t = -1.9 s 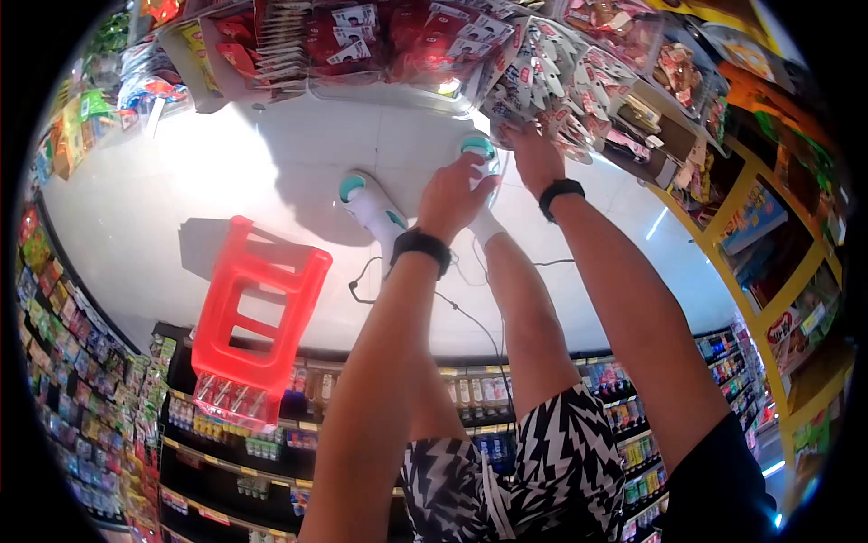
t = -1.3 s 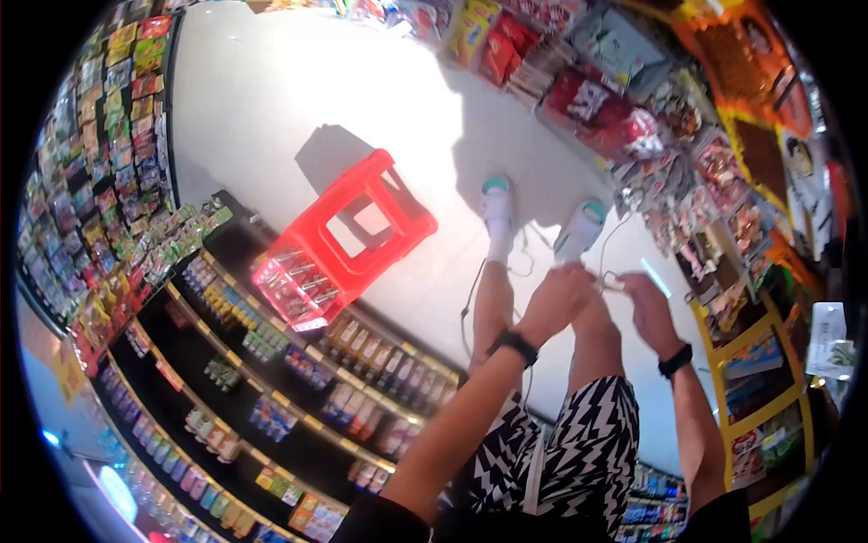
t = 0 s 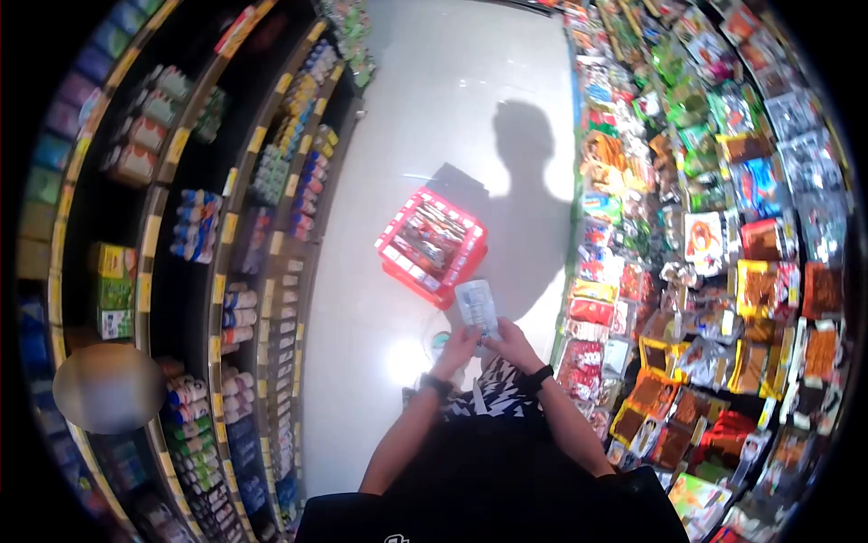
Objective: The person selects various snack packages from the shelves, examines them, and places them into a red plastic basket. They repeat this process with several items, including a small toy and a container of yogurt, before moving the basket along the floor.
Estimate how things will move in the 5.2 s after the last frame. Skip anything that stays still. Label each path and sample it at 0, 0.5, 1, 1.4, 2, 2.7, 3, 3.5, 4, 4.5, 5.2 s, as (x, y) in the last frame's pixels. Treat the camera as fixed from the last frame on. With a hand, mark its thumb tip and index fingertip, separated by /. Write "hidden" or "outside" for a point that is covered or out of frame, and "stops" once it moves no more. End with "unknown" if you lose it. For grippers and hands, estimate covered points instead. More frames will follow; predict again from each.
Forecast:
white and blue snack packet: (477, 310) (453, 258) (429, 243) (413, 243) (413, 239) (409, 238) (420, 242) stops
red snack packet: hidden hidden hidden hidden hidden (420, 255) (425, 250) (453, 226) (468, 224) (474, 248) (523, 336)
left hand: (478, 324)/(477, 326) (463, 282)/(448, 279) (428, 256)/(417, 266) (418, 249)/(412, 253) (415, 245)/(410, 250) (412, 258)/(395, 241) (400, 250)/(382, 243) (395, 245)/(376, 238) (395, 244)/(374, 238) (478, 273)/(475, 275) (502, 347)/(501, 344)
right hand: (481, 336)/(485, 318) (464, 273)/(466, 260) (447, 253)/(444, 243) (423, 247)/(423, 241) (427, 253)/(426, 247) (422, 250)/(425, 241) (434, 247)/(432, 244) (463, 236)/(465, 233) (479, 232)/(481, 232) (491, 255)/(491, 254) (526, 341)/(530, 337)

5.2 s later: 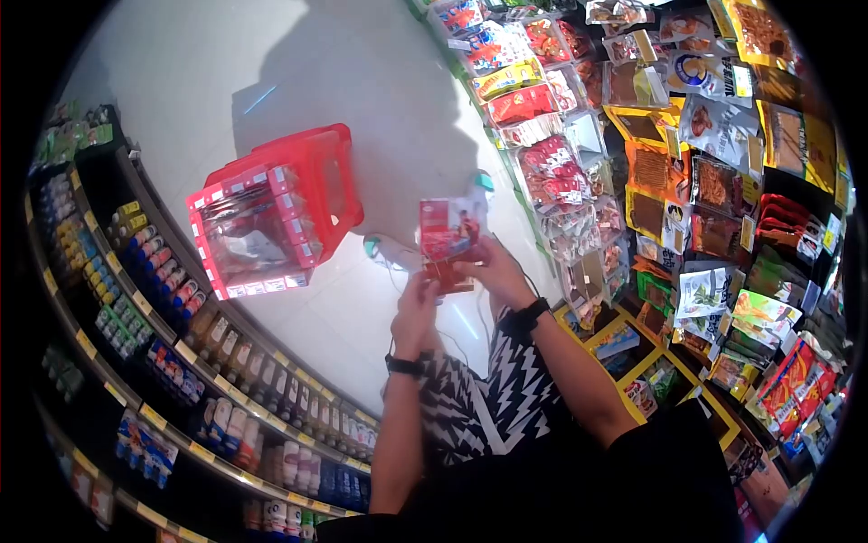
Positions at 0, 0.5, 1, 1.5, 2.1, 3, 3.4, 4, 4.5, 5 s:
red snack packet: (449, 244) (539, 219) (555, 207) (557, 203) (577, 224) hidden hidden hidden hidden hidden
white and blue snack packet with skewer picture: hidden hidden hidden hidden hidden (546, 231) (550, 227) (615, 309) (557, 355) (430, 385)
left hand: (433, 279)/(431, 269) (544, 207)/(522, 200) (545, 206)/(542, 207) (558, 200)/(553, 202) (565, 219)/(555, 206) (530, 254)/(521, 247) (550, 237)/(546, 232) (617, 312)/(607, 310) (551, 362)/(544, 360) (423, 382)/(431, 373)
right hand: (457, 260)/(459, 242) (545, 228)/(548, 226) (565, 217)/(565, 207) (565, 211)/(564, 211) (574, 226)/(574, 225) (548, 235)/(550, 234) (555, 235)/(554, 233) (636, 287)/(627, 286) (569, 377)/(563, 356) (445, 396)/(447, 378)

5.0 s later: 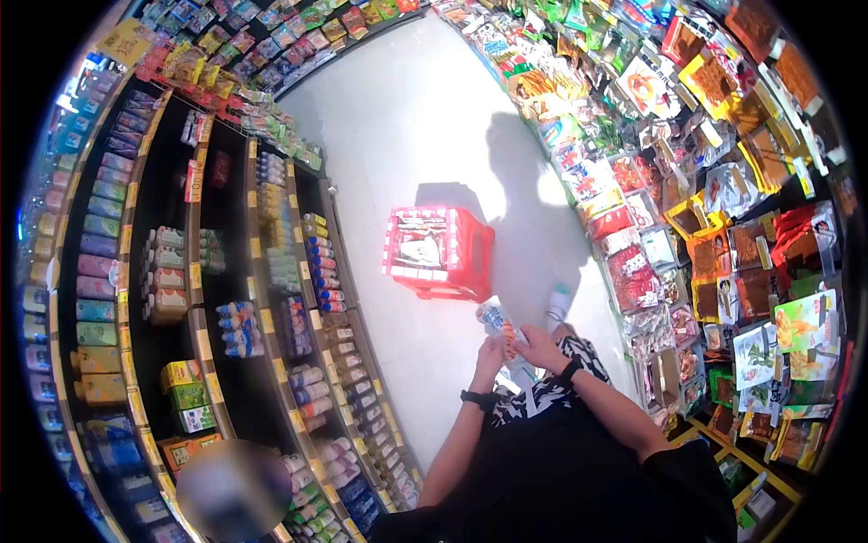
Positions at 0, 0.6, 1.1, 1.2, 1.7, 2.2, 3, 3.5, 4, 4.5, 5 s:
white and blue snack packet with skewer picture: (505, 339) (453, 281) (418, 251) (413, 249) (408, 249) (414, 248) (426, 253) (419, 240) stops
left hand: (501, 335)/(508, 338) (461, 280)/(453, 283) (426, 259)/(425, 265) (420, 259)/(413, 264) (423, 270)/(413, 272) (424, 300)/(418, 294) (435, 258)/(424, 249) (439, 239)/(438, 226) (450, 249)/(432, 233) (443, 244)/(433, 234) (442, 270)/(446, 259)
right hand: (512, 340)/(518, 333) (454, 273)/(453, 263) (428, 258)/(431, 257) (421, 252)/(424, 247) (415, 244)/(416, 233) (483, 281)/(484, 271) (517, 401)/(525, 397) (470, 376)/(479, 374) (459, 374)/(468, 372) (456, 373)/(465, 371) (419, 385)/(452, 368)

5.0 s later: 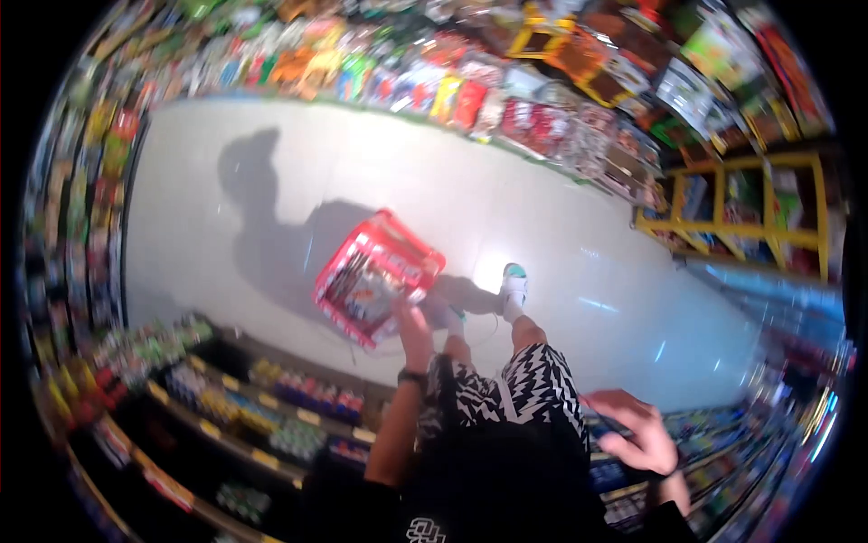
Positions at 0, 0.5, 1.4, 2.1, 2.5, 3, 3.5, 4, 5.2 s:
left hand: (416, 304)/(404, 291) (436, 317)/(438, 311) (509, 314)/(503, 303) (515, 312)/(512, 306) (529, 306)/(529, 302) (588, 324)/(578, 309) (620, 268)/(606, 252) (651, 202)/(635, 192) (636, 200)/(629, 194)

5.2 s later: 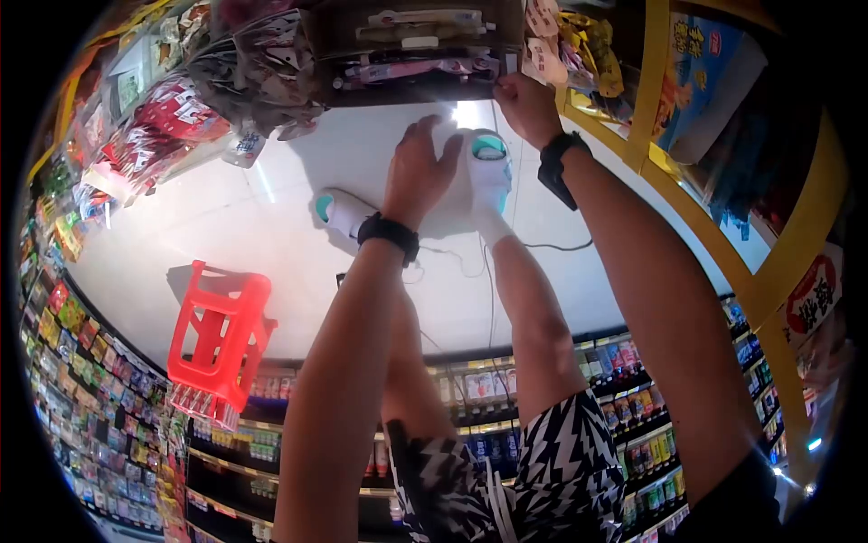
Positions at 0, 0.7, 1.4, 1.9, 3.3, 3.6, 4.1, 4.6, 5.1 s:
small green snack packet: hidden outside (526, 141) (379, 503) (195, 501) (187, 486) (205, 448) (210, 418) (217, 411)
left hand: (459, 134)/(440, 113) (476, 37)/(452, 22) (498, 171)/(465, 134) outside/(362, 539) (204, 521)/(198, 510) (193, 508)/(190, 498) (210, 463)/(211, 452) (211, 438)/(215, 426) (215, 424)/(221, 412)
right hand: (493, 85)/(500, 77) outside (588, 117)/(572, 120) (340, 528)/(351, 521) (196, 523)/(192, 514) (185, 503)/(183, 495) (201, 463)/(200, 457) (205, 424)/(202, 418) (207, 423)/(208, 417)

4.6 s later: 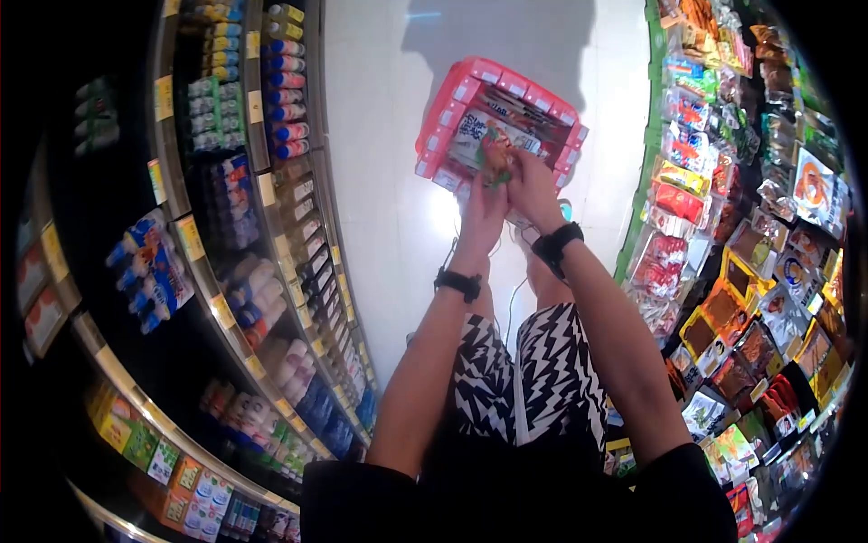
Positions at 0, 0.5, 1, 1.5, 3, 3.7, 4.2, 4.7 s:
small green snack packet: (496, 157) (479, 156) (489, 155) (508, 172) hidden hidden hidden hidden
left hand: (506, 186)/(489, 170) (496, 180)/(476, 166) (492, 169)/(483, 160) (549, 290)/(540, 279) (644, 401)/(641, 388) (626, 387)/(624, 384) (623, 369)/(623, 366) (630, 384)/(637, 379)
right hand: (512, 162)/(510, 147) (504, 159)/(488, 143) (511, 153)/(507, 132) (581, 297)/(578, 293) (601, 435)/(599, 431) (589, 403)/(589, 399) (622, 371)/(617, 372) (632, 390)/(631, 390)

